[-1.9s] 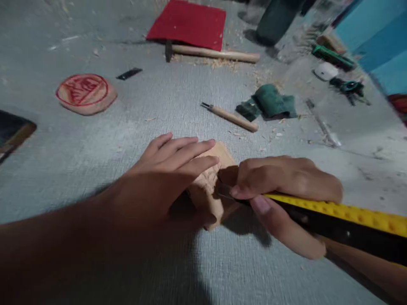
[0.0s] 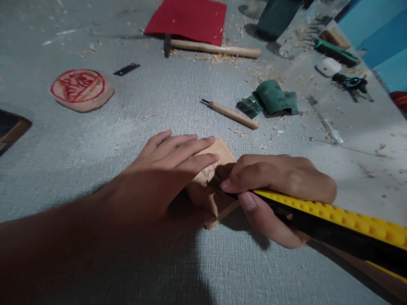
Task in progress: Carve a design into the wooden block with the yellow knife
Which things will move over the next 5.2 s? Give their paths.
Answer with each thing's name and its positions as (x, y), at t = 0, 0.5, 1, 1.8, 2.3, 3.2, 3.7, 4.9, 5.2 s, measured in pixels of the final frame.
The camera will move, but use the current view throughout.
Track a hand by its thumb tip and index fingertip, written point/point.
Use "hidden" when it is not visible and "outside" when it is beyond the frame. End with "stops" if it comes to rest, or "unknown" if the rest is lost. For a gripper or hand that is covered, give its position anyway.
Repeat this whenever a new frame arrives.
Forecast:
yellow and black utility knife: (314, 218) (313, 218) (317, 215) (312, 214) (308, 213) (311, 210) (308, 211) (309, 208) (308, 206)
left hand: (204, 205)/(217, 160) (206, 208)/(216, 161) (205, 206)/(216, 161) (207, 211)/(216, 161) (206, 212)/(216, 160) (207, 213)/(217, 164) (205, 205)/(218, 164) stops
right hand: (235, 197)/(227, 196) (235, 196)/(228, 195) (247, 201)/(245, 210) (244, 201)/(238, 206) (241, 193)/(229, 196) (253, 195)/(248, 210) (247, 193)/(237, 201) (248, 193)/(244, 204) (250, 195)/(241, 205)

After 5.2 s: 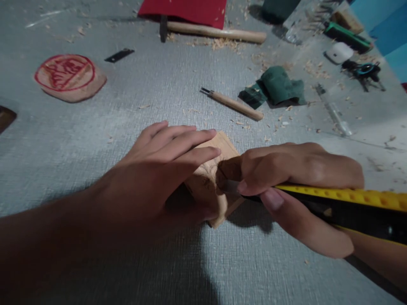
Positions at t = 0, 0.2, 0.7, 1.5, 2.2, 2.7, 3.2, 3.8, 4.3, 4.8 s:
yellow and black utility knife: (323, 202) (318, 199) (319, 203) (313, 206) (318, 201) (316, 201) (315, 199) (313, 202) (315, 201) (312, 197)
left hand: (205, 200)/(220, 157) (208, 204)/(222, 157) (208, 207)/(219, 156) (210, 207)/(219, 155) (209, 203)/(219, 156) (206, 206)/(221, 157) (210, 202)/(220, 158) (207, 207)/(219, 157) stops
right hand: (255, 189)/(246, 201) (250, 182)/(240, 190) (251, 184)/(245, 194) (247, 183)/(234, 191) (257, 185)/(249, 199) (251, 187)/(245, 197) (253, 185)/(246, 199) (250, 185)/(241, 195) (255, 187)/(249, 202) (249, 181)/(238, 190)

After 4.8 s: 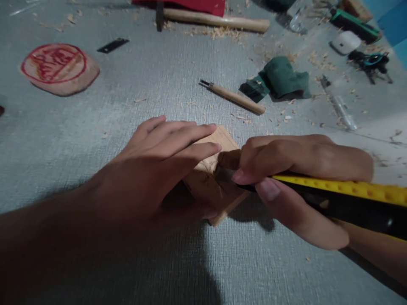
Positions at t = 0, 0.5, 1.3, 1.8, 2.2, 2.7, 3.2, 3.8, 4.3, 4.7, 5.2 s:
right hand: (251, 177)/(239, 187) (255, 178)/(246, 194) (250, 177)/(239, 185) (258, 184)/(252, 201) (249, 178)/(241, 188) (258, 182)/(252, 196) (254, 177)/(244, 190) (256, 180)/(253, 199) (254, 175)/(251, 193) (256, 179)/(257, 201) (260, 178)/(259, 199)

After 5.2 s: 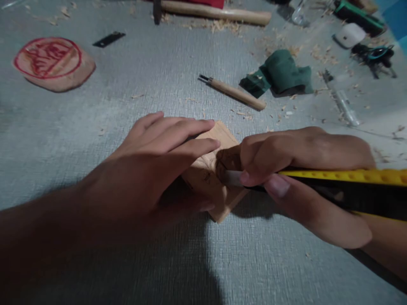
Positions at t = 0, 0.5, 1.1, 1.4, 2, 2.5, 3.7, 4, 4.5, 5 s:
yellow and black utility knife: (324, 185) (325, 183) (322, 184) (326, 187) (353, 186) (341, 186) (322, 194) (327, 196) (340, 205) (340, 210)
rectangular wooden block: (213, 170) (213, 170) (214, 170) (214, 170) (214, 169) (213, 169) (213, 170) (214, 174) (215, 178) (212, 183)
left hand: (208, 193)/(220, 148) (207, 194)/(219, 149) (208, 195)/(219, 148) (212, 196)/(221, 148) (204, 193)/(220, 148) (207, 199)/(218, 145) (213, 203)/(217, 145) (212, 202)/(221, 149) (213, 207)/(217, 152) (212, 220)/(220, 150)
right hand: (260, 173)/(259, 195) (257, 173)/(257, 195) (258, 173)/(255, 193) (250, 177)/(242, 186) (256, 174)/(247, 185) (243, 173)/(231, 172) (231, 168)/(221, 162) (234, 169)/(226, 165) (252, 180)/(249, 192) (248, 187)/(249, 209)

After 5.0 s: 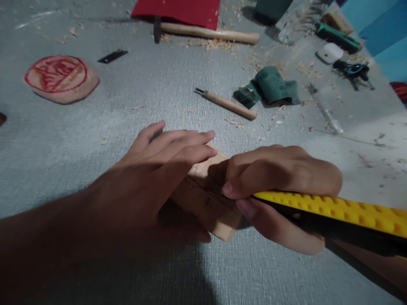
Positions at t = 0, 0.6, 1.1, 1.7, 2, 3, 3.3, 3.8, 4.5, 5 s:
yellow and black utility knife: (314, 212) (310, 209) (307, 223) (307, 235) (304, 235) hidden hidden hidden hidden (357, 189)
rectangular wooden block: (207, 189) (208, 201) (205, 201) (205, 202) (205, 202) (209, 176) (208, 176) (209, 179) (207, 164) (208, 160)
left hand: (208, 224)/(215, 158) (209, 231)/(212, 168) (199, 218)/(216, 170) (206, 232)/(215, 170) (201, 235)/(212, 172) (202, 202)/(214, 150) (201, 203)/(215, 153) (192, 195)/(213, 157) (183, 183)/(206, 155) (182, 177)/(200, 166)
right hand: (239, 193)/(239, 213) (242, 197)/(244, 217) (239, 205)/(231, 220) (242, 206)/(225, 230) (234, 217)/(221, 235) (235, 179)/(219, 182) (233, 183)/(220, 186) (242, 190)/(237, 197) (243, 170)/(231, 179) (236, 156)/(225, 167)

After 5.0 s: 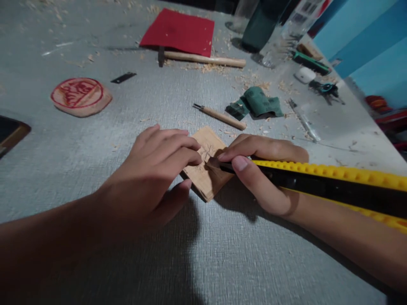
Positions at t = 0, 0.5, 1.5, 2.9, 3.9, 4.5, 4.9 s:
yellow and black utility knife: (307, 177) (305, 199) (303, 192) (296, 188) (294, 180) (296, 176) (293, 182)
rectangular wooden block: (206, 164) (206, 162) (207, 165) (205, 165) (206, 165) (205, 171) (206, 173)
left hand: (184, 178)/(199, 169) (197, 185)/(202, 163) (196, 184)/(201, 166) (195, 184)/(202, 165) (196, 185)/(200, 166) (202, 192)/(203, 169) (206, 209)/(212, 151)
right hand: (227, 158)/(219, 167) (223, 174)/(222, 178) (233, 173)/(225, 176) (227, 173)/(220, 174) (227, 168)/(219, 172) (230, 169)/(224, 177) (227, 173)/(217, 177)

